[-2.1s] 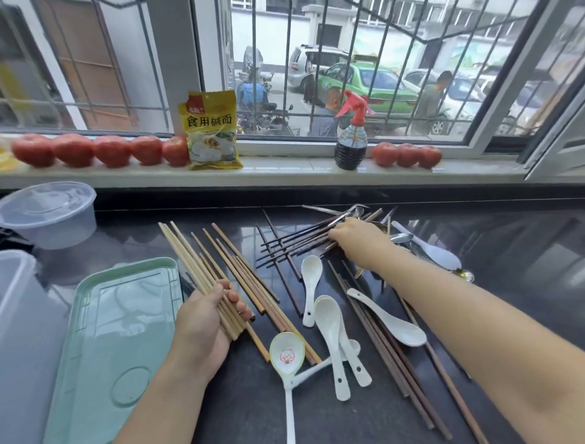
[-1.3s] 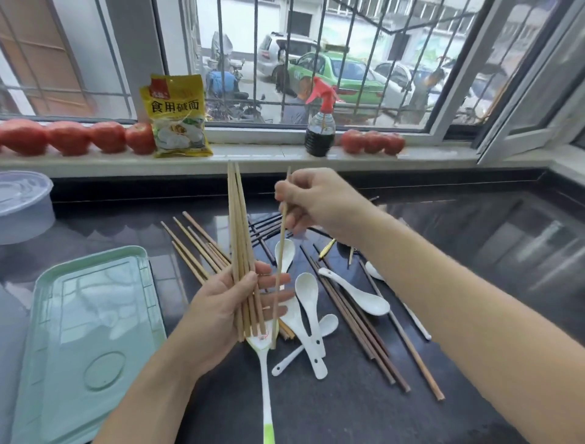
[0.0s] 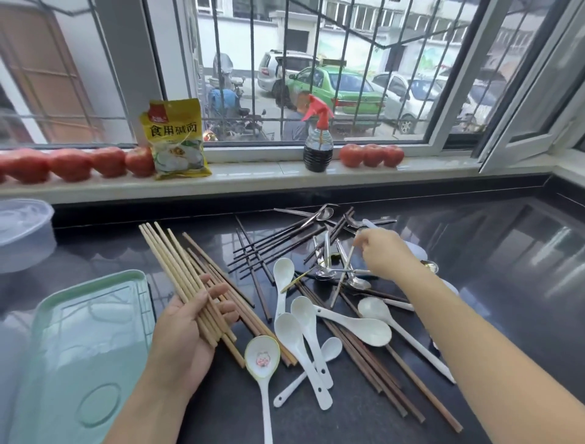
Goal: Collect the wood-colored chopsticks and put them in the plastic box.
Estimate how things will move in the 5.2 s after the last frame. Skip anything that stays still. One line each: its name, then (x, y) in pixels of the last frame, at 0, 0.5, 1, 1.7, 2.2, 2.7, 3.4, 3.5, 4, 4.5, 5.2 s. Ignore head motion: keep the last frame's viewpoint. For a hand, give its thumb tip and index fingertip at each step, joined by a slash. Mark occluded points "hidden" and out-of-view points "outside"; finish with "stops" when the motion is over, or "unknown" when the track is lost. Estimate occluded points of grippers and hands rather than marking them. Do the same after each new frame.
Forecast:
light wooden chopstick: (343, 275) (333, 275) (385, 197) hidden hidden hidden hidden hidden hidden hidden hidden
left hand: (204, 287)/(215, 272) (208, 290)/(218, 276) (210, 286)/(220, 285) outside outside outside outside outside outside outside outside
right hand: (372, 247)/(354, 245) (371, 249)/(354, 247) (399, 212)/(398, 212) outside outside outside outside outside outside outside outside

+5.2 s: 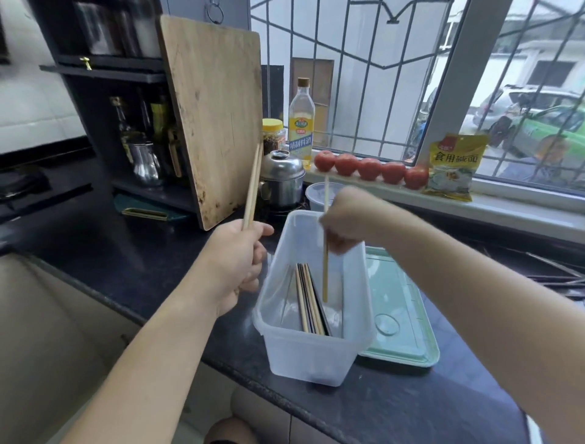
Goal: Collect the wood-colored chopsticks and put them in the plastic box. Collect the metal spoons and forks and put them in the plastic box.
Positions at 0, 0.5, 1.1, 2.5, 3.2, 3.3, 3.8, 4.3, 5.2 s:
bundle of light wooden chopsticks: (250, 203) (278, 215) (269, 205) (310, 304) stops
small white-handled fork: hidden hidden hidden outside outside outside outside (556, 307) (234, 167)
small white-handled fork: hidden hidden hidden outside outside outside outside outside (327, 235)
left hand: (257, 224)/(272, 233) (281, 228)/(297, 238) (262, 236)/(276, 233) (546, 337)/(566, 343) (522, 316)/(537, 313) (521, 316)/(538, 313) (555, 320)/(575, 342) (521, 304)/(536, 311) (237, 184)/(256, 179)
right hand: (329, 221)/(328, 231) (301, 199)/(297, 222) (315, 282)/(323, 294) (562, 386)/(553, 402) outside outside (561, 361)/(559, 364) outside (329, 240)/(327, 226)

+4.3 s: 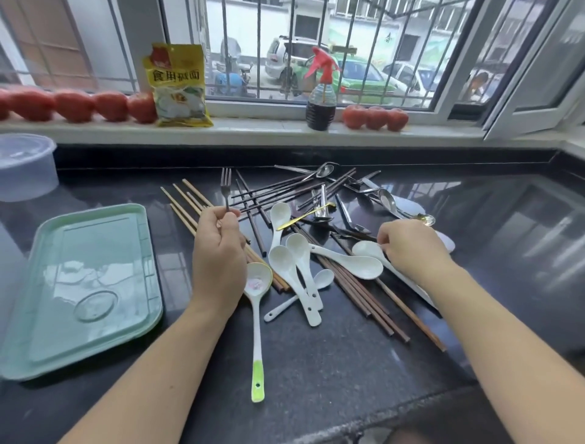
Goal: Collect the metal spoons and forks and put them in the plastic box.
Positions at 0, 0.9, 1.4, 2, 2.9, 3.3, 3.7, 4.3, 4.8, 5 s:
small white-handled fork: (227, 203) hidden outside outside outside outside outside hidden hidden hidden
small white-handled fork: (377, 240) outside outside outside outside outside outside hidden hidden hidden
right hand: (386, 240)/(380, 243) outside outside outside outside unknown

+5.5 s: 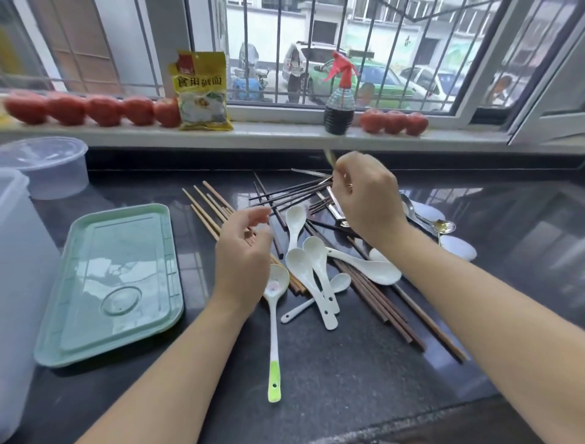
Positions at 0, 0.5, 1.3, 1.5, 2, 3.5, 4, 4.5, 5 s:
gold spoon: (336, 169) (287, 196) (278, 189) (270, 184) outside outside outside outside hidden
gold spoon: (443, 229) (443, 229) (448, 243) (406, 206) outside outside outside outside hidden
left hand: (265, 224)/(273, 210) (271, 230)/(285, 239) (265, 224)/(280, 235) (261, 221)/(276, 228) outside outside outside outside (204, 231)/(221, 219)
right hand: (343, 169)/(343, 175) (384, 226)/(374, 227) (436, 187)/(428, 184) (397, 138)/(396, 132) (161, 99)/(143, 91) outside outside outside (251, 242)/(236, 241)

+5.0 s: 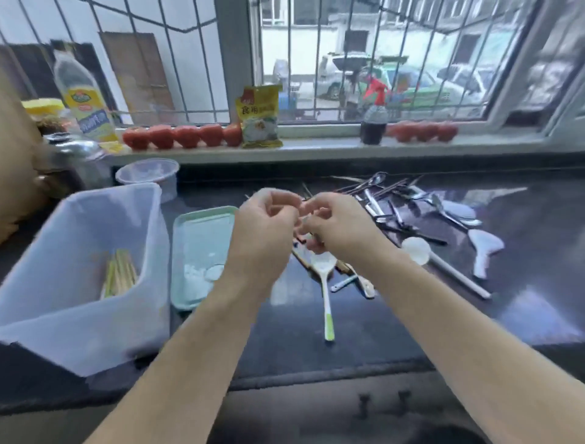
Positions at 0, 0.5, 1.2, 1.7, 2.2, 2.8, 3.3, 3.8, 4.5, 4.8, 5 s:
steel soup spoon: (377, 205) (377, 205) (372, 204) (379, 182) (346, 202) (314, 188) (312, 187) (305, 182) (327, 180) (344, 193) (342, 190)
steel soup spoon: (399, 216) (399, 216) (399, 216) (399, 216) (393, 212) (387, 207) (401, 223) (404, 221) (371, 180) (353, 200) (350, 197)
left hand: (286, 216)/(299, 206) (303, 220)/(312, 215) (299, 220)/(309, 214) (307, 217)/(314, 208) (319, 213)/(323, 220) (292, 211)/(304, 218) (290, 211)/(301, 219) (284, 208)/(298, 213) (299, 204)/(311, 214) (315, 209)/(325, 216) (314, 210)/(326, 211)
right hand: (311, 226)/(302, 224) (434, 236)/(426, 233) (380, 213)/(380, 212) (399, 174)/(393, 176) (371, 199)/(365, 195) (388, 217)/(397, 216) (412, 225)/(417, 228) (416, 215)/(410, 221) (397, 160)/(392, 157) (377, 181)/(363, 181) (379, 179)/(365, 179)

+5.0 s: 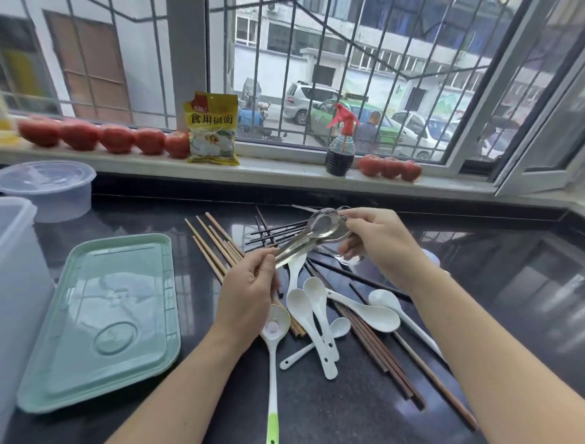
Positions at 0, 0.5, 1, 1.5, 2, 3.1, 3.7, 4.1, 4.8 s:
steel soup spoon: (306, 236) (310, 239) (312, 239) (307, 247) (278, 232) (223, 221) (238, 221) (284, 246) (266, 227)
steel soup spoon: (314, 242) (315, 242) (314, 241) (309, 249) (280, 233) (223, 218) (239, 217) (286, 246) (268, 224)
steel soup spoon: hidden hidden hidden hidden hidden (335, 217) (319, 192) (290, 237) (268, 220)
left hand: (268, 255)/(283, 257) (286, 266)/(293, 262) (280, 262)/(288, 242) (254, 241)/(287, 257) (264, 251)/(272, 264) (217, 250)/(233, 252) (232, 247)/(246, 254) (275, 261)/(287, 254) (250, 251)/(273, 249)
right hand: (350, 223)/(334, 221) (335, 224)/(334, 222) (342, 221)/(334, 205) (344, 227)/(329, 214) (294, 211)/(285, 204) (349, 212)/(341, 204) (336, 172)/(332, 157) (299, 217)/(296, 210) (304, 228)/(314, 216)

